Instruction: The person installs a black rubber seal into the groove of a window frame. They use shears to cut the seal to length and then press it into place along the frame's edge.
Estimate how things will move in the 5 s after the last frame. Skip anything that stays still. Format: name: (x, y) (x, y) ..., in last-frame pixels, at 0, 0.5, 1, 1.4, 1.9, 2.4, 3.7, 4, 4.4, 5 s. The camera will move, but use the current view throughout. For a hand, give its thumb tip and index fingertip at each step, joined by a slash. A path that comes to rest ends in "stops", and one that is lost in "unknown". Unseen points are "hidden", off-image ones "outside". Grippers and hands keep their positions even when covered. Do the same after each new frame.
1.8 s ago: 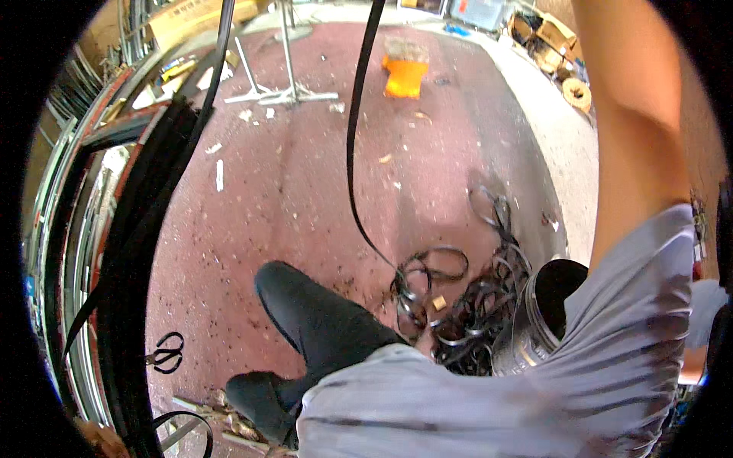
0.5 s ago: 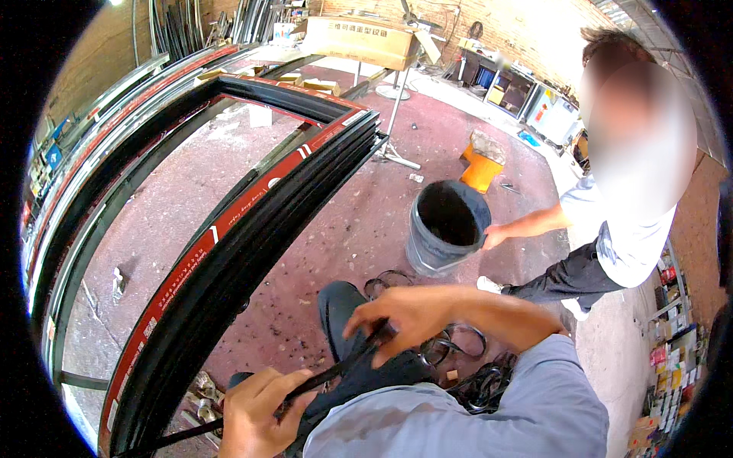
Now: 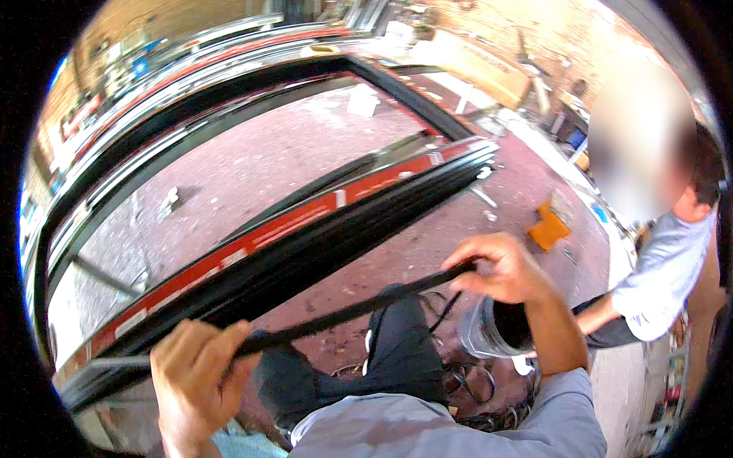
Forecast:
black rubber seal strip: (349, 311) (277, 258) (266, 264) (265, 260) (281, 251) (329, 220) (321, 228) (321, 229) (295, 240) (294, 239)
left hand: (253, 360)/(237, 332) (171, 327)/(146, 287) (181, 324)/(149, 280) (169, 315)/(142, 281) (177, 313)/(158, 283) (177, 302)/(160, 284) (252, 260)/(217, 253) (269, 251)/(230, 247) (223, 275)/(197, 263) (233, 275)/(200, 259)
right hand: (452, 287)/(449, 268) (432, 198)/(435, 180) (426, 198)/(430, 184) (436, 191)/(438, 174) (426, 201)/(429, 187) (409, 207)/(412, 195) (386, 214)/(387, 195) (369, 212)/(369, 201) (364, 212)/(368, 201) (356, 212)/(364, 199)

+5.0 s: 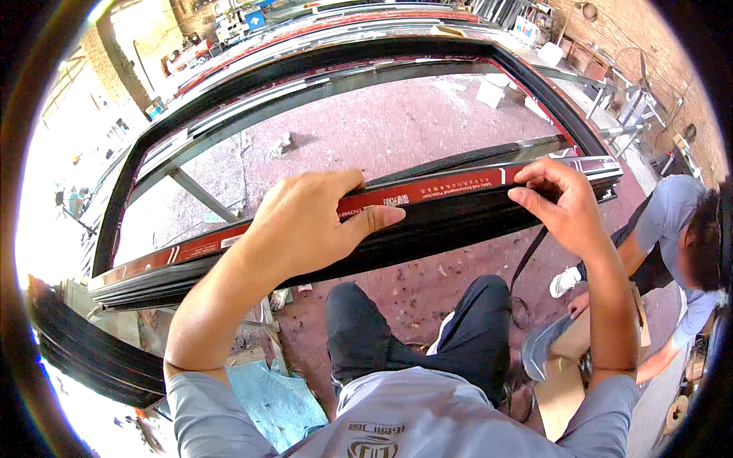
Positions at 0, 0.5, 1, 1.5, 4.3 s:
black rubber seal strip: (458, 203) (455, 201) (436, 192) (436, 192) (472, 219)
left hand: (394, 219)/(353, 196) (350, 217)/(321, 206) (268, 218)/(246, 191) (291, 211)/(268, 197) unknown
right hand: (515, 196)/(522, 187) (501, 195)/(510, 181) (496, 196)/(508, 178) (498, 190)/(512, 180) (513, 203)/(523, 192)

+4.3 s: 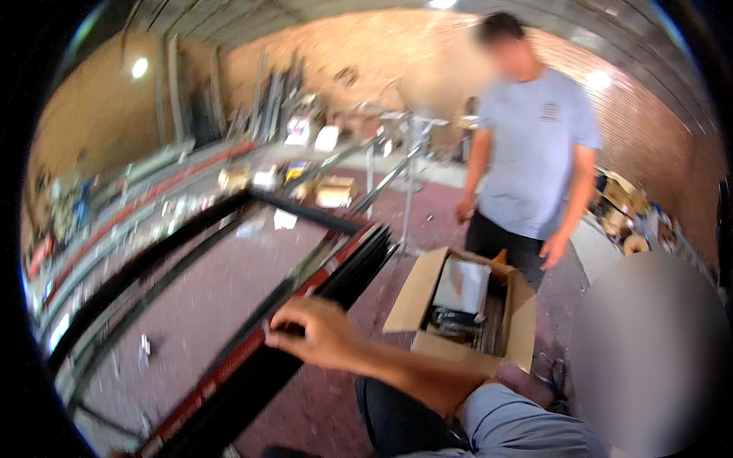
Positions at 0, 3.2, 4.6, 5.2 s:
black rubber seal strip: (254, 364) (244, 361) (292, 321) (231, 382)
black window frame with red tape: (206, 406) (206, 406) (221, 378) (201, 400)
right hand: (274, 335)/(280, 321) (286, 342)/(297, 323) (324, 289)/(335, 265) (312, 289)/(322, 271)

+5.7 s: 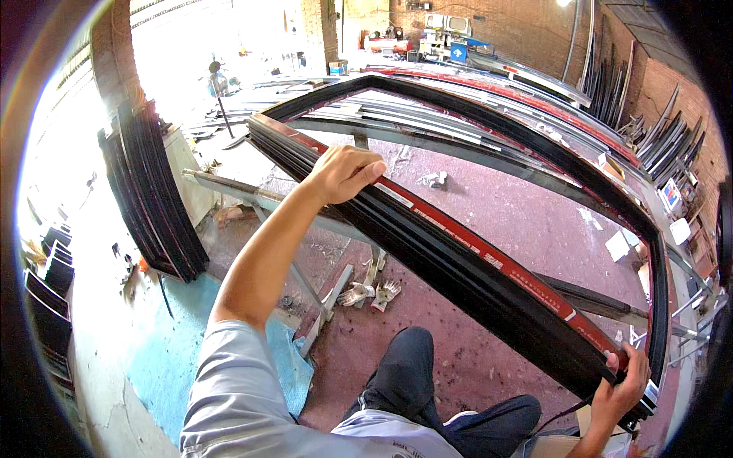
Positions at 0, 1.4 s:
black rubber seal strip: (515, 300) (536, 329)
black window frame with red tape: (441, 235) (608, 370)
left hand: (381, 166)/(370, 172) (518, 284)/(498, 244)
right hand: (615, 353)/(627, 349) (558, 355)/(595, 326)

